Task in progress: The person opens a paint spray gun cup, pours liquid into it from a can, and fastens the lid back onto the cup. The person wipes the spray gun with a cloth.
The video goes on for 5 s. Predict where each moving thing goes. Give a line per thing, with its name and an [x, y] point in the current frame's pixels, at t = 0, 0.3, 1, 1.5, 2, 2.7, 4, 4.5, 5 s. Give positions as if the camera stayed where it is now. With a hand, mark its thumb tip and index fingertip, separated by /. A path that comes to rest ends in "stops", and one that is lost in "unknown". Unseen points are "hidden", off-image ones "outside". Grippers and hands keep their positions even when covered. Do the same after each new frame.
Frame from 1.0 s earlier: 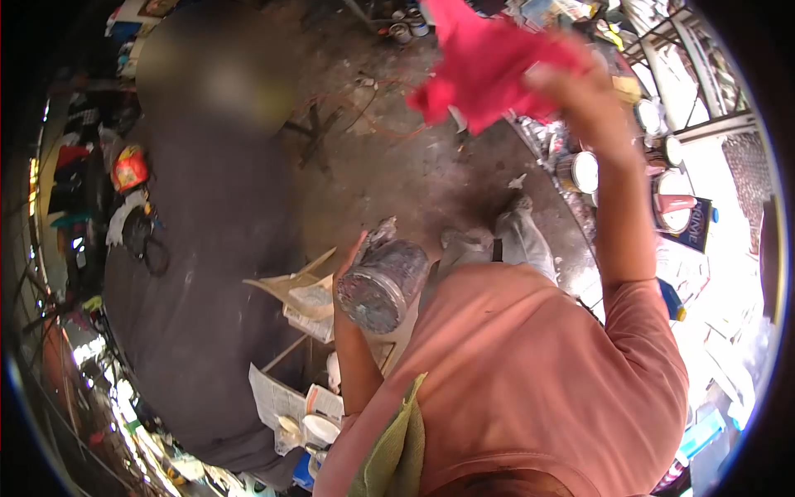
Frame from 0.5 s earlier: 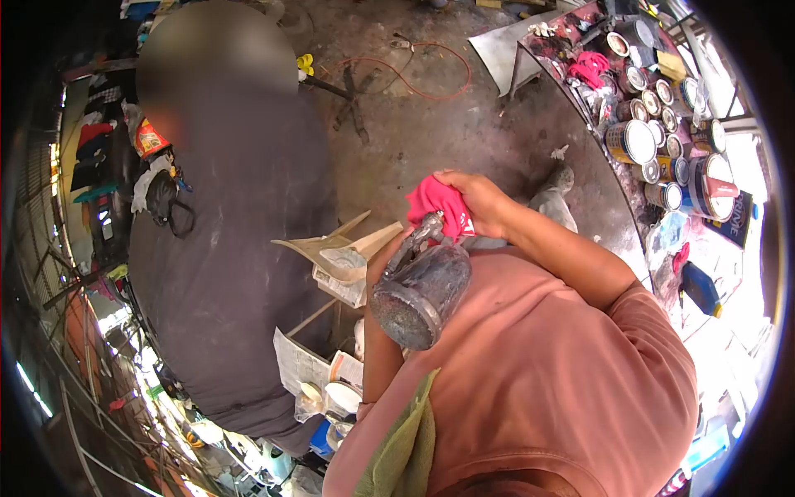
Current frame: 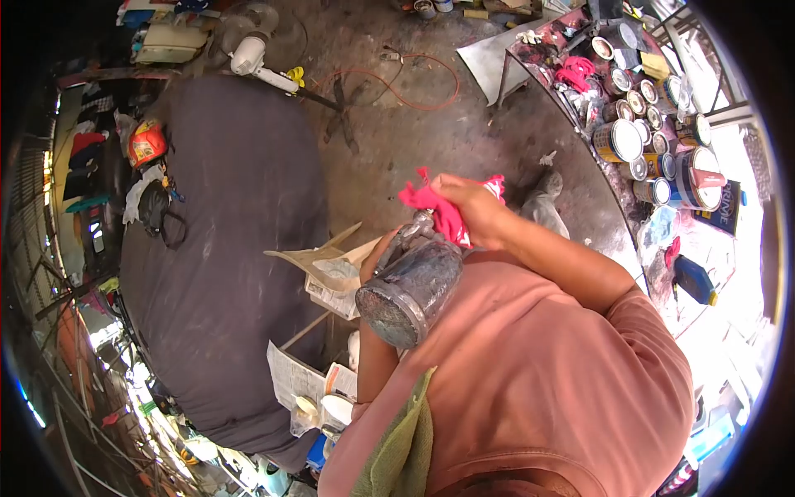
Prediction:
metal paint spray gun with cup: [410, 286] [427, 287] [438, 255] [393, 267] [402, 306] [389, 312] [404, 303] [411, 297] [406, 304]
red cloth with white lettering: [445, 209] [450, 189] [439, 200] [449, 218] [478, 246] [471, 248] [477, 262] [477, 247] [480, 249]
left hand: [397, 248]/[410, 228] [410, 256]/[423, 228] [430, 260]/[427, 228] [369, 250]/[373, 223] [402, 267]/[414, 238] [398, 269]/[405, 241] [412, 267]/[416, 237] [410, 264]/[423, 238] [409, 270]/[418, 241]
right hand: [436, 181]/[427, 192] [451, 207]/[446, 219] [444, 180]/[448, 202] [458, 225]/[446, 213] [468, 248]/[468, 250] [467, 216]/[452, 229] [460, 233]/[458, 235] [460, 213]/[454, 219] [464, 212]/[459, 223]

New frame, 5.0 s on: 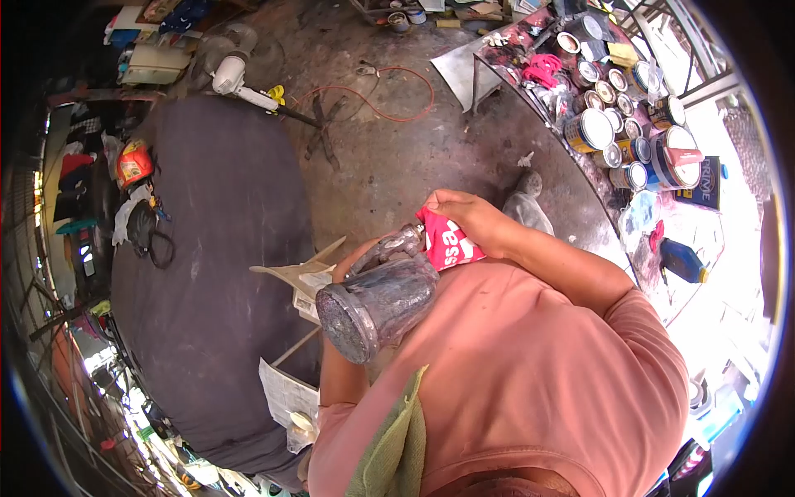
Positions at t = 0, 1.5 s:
metal paint spray gun with cup: [379, 298] [443, 272]
left hand: [379, 264]/[388, 237] [439, 300]/[413, 275]
right hand: [430, 206]/[426, 216] [435, 234]/[416, 239]

